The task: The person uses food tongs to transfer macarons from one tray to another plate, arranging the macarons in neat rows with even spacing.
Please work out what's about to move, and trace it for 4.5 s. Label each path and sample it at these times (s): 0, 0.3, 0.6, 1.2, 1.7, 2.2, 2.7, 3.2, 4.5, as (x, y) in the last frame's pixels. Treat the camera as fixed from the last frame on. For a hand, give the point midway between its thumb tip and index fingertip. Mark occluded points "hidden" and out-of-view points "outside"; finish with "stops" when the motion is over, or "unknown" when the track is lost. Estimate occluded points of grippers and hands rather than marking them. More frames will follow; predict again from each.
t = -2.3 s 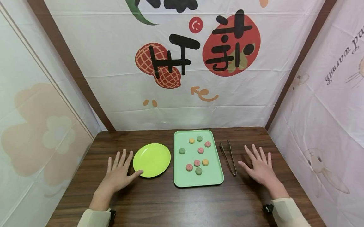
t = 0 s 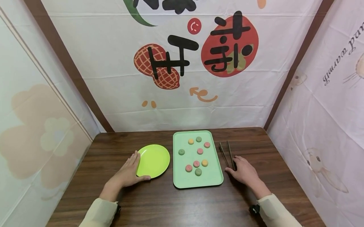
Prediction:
metal food tongs: (228, 158) (228, 157) (228, 156) (229, 155) (231, 153) (233, 151) (229, 147) (222, 146) (212, 144)
right hand: (223, 164) (223, 164) (223, 164) (227, 162) (228, 159) (230, 155) (227, 151) (218, 150) (209, 147)

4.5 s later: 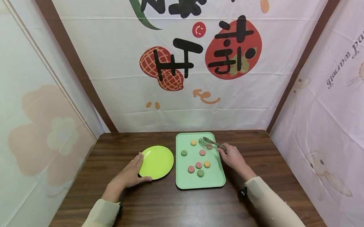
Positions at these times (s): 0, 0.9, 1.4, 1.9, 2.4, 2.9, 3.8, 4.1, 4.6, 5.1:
metal food tongs: (214, 145) (214, 145) (212, 145) (208, 146) (202, 148) (196, 150) (186, 153) (182, 153) (176, 154) (171, 155)
green macaron: (201, 141) (201, 141) (199, 140) (194, 142) (188, 144) (181, 146) (171, 150) (167, 152) (162, 153) (157, 155)
right hand: (211, 149) (211, 148) (209, 149) (206, 150) (200, 151) (194, 154) (185, 158) (181, 158) (176, 157) (171, 158)

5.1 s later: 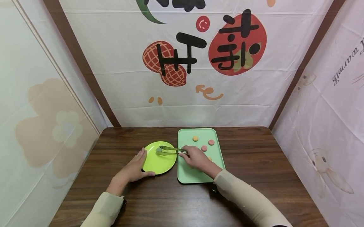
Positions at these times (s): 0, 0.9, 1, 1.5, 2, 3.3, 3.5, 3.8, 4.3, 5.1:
metal food tongs: (173, 151) (167, 151) (167, 151) (167, 151) (173, 148) (202, 143) (204, 143) (207, 142) stops
right hand: (173, 154) (166, 153) (166, 153) (166, 152) (172, 151) (199, 146) (201, 144) (204, 145) stops

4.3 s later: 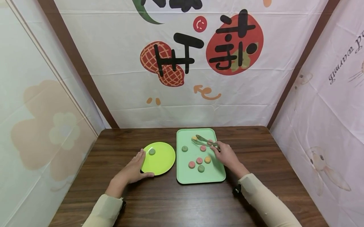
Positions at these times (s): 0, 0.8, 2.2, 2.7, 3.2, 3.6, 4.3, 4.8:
metal food tongs: (207, 143) (206, 142) (200, 143) (195, 145) (190, 148) (186, 149) (180, 150) (176, 151)
yellow macaron: (194, 138) (194, 138) (187, 140) (182, 142) (176, 144) (171, 146) (165, 148) (162, 149)
right hand: (204, 146) (204, 146) (198, 147) (193, 150) (188, 152) (184, 154) (178, 154) (174, 153)

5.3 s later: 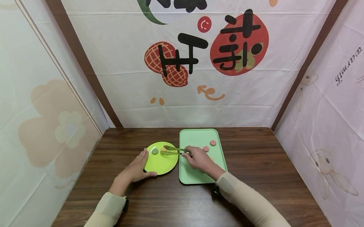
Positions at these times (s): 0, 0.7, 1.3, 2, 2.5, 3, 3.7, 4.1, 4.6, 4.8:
metal food tongs: (177, 151) (176, 151) (176, 151) (181, 148) (189, 147) (195, 148) (200, 149) stops
right hand: (176, 154) (175, 154) (174, 154) (180, 152) (188, 152) (193, 152) (197, 151) (197, 152) stops

